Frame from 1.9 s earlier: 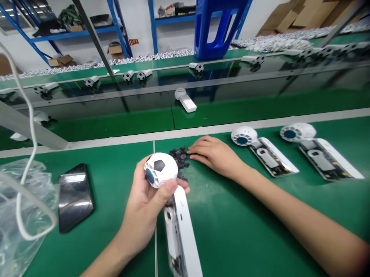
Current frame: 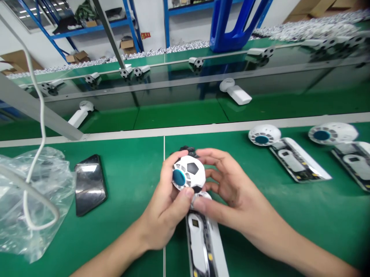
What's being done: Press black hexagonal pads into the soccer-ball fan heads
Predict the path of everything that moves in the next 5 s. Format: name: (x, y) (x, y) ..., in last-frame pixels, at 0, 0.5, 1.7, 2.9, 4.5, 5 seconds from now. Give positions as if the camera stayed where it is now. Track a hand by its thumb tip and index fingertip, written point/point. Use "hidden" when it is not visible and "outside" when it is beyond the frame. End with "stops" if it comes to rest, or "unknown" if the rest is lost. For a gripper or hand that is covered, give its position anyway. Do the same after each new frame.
white soccer-ball fan: (197, 205) (197, 208) (338, 88) stops
white soccer-ball fan: (235, 92) (235, 92) (265, 87) (173, 154) hidden hidden
left hand: (193, 186)/(188, 154) (210, 203)/(200, 162) (191, 185)/(199, 182) (180, 165)/(185, 157) unknown
right hand: (194, 198)/(197, 159) (193, 194)/(179, 166) (253, 75)/(253, 71) (202, 176)/(194, 176) unknown

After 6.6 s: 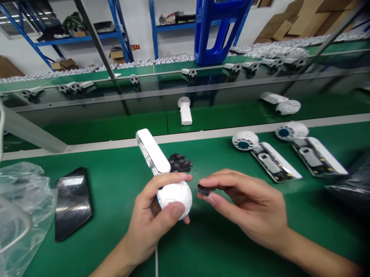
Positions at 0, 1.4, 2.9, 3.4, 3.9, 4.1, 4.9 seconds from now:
white soccer-ball fan: (163, 173) (167, 174) hidden hidden hidden (148, 172) (157, 177)
small black pad: (203, 190) (193, 211) hidden hidden hidden (150, 177) (173, 186)
small black pad: hidden hidden outside hidden outside (196, 191) (186, 203)
left hand: (178, 200)/(183, 179) (190, 215)/(201, 193) unknown
right hand: (205, 195)/(200, 186) (187, 224)/(180, 175) outside unknown

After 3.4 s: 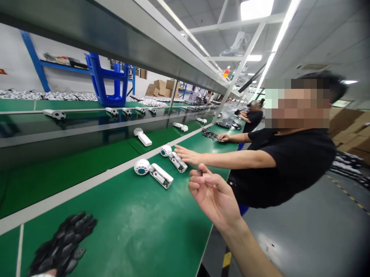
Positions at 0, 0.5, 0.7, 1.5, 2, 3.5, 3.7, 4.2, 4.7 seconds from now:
small black pad: (201, 173) (151, 192) (39, 276) outside outside outside outside outside outside
right hand: (201, 176)/(198, 170) (151, 193)/(150, 187) (67, 256)/outside outside outside/(15, 259) outside outside outside outside/(22, 255)

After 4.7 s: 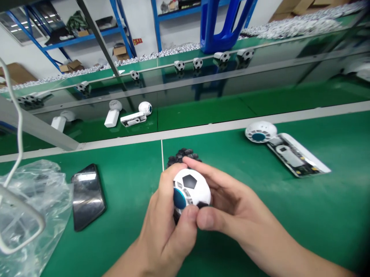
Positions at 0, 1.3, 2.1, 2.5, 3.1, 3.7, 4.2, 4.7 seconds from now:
white soccer-ball fan: (190, 192) (178, 202) (191, 208) (193, 213) (197, 212) (149, 112) (151, 110) (151, 110)
white soccer-ball fan: (113, 114) (113, 114) (113, 114) (113, 114) (113, 114) (165, 101) (181, 97) (185, 181)
small black pad: (202, 205) (172, 164) (186, 170) (196, 178) (200, 184) hidden hidden hidden
small black pad: hidden (211, 161) (195, 198) (197, 199) hidden hidden hidden hidden
left hand: (197, 199)/(196, 169) (179, 171)/(166, 153) (186, 184)/(178, 158) (197, 191)/(193, 166) (215, 210)/(200, 171) (142, 165)/(128, 149) (172, 178)/(180, 174) (172, 176)/(170, 162)
right hand: (192, 212)/(184, 161) (213, 162)/(203, 160) (198, 195)/(191, 183) (191, 203)/(192, 164) (185, 210)/(177, 175) (147, 121)/(125, 98) (162, 105)/(166, 98) (205, 137)/(180, 153)

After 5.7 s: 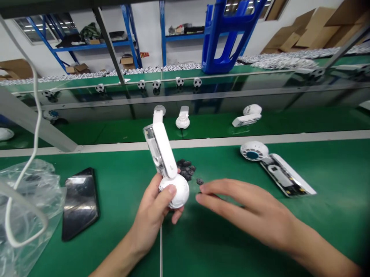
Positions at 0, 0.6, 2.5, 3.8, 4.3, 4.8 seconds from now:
white soccer-ball fan: (166, 165) (174, 170) (151, 156) (148, 158) (151, 155) (149, 168)
white soccer-ball fan: (159, 115) (159, 115) hidden (250, 181) stops
small black pad: (201, 193) (204, 207) (157, 169) (157, 169) (158, 170) (148, 174)
left hand: (176, 181)/(179, 172) (183, 195)/(184, 175) (172, 175)/(165, 166) (171, 175)/(163, 163) (172, 174)/(164, 165) (175, 182)/(153, 150)
right hand: (211, 197)/(194, 195) (206, 208)/(206, 213) unknown

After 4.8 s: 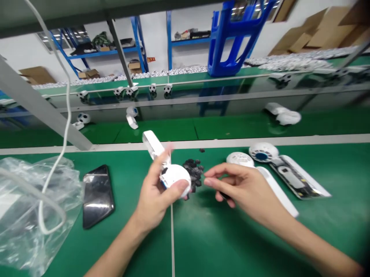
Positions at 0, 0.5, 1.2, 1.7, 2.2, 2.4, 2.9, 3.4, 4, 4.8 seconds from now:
white soccer-ball fan: (166, 165) (186, 174) (181, 176) (177, 172) (180, 168) (181, 168) (180, 177) (173, 170) (182, 178) (186, 181)
small black pad: hidden hidden hidden hidden (204, 199) (204, 202) (184, 182) (170, 167) (182, 179) (194, 183)
small black pad: (209, 182) (209, 182) (209, 182) (209, 182) (209, 182) (209, 182) (209, 182) (208, 183) (219, 211) (205, 199)
left hand: (190, 178)/(167, 150) (215, 202)/(214, 199) (203, 198)/(204, 184) (198, 193)/(198, 174) (203, 205)/(212, 181) (203, 204)/(213, 182) (214, 217)/(211, 198) (184, 173)/(171, 157) (194, 191)/(184, 167) (202, 196)/(197, 171)
right hand: (204, 178)/(205, 178) (200, 182)/(207, 182) (211, 190)/(199, 201) (206, 207)/(196, 199) (199, 203)/(206, 194) (199, 202)/(204, 179) (196, 213)/(187, 178) (213, 182)/(207, 184) (234, 233)/(218, 223) (202, 202)/(200, 167)

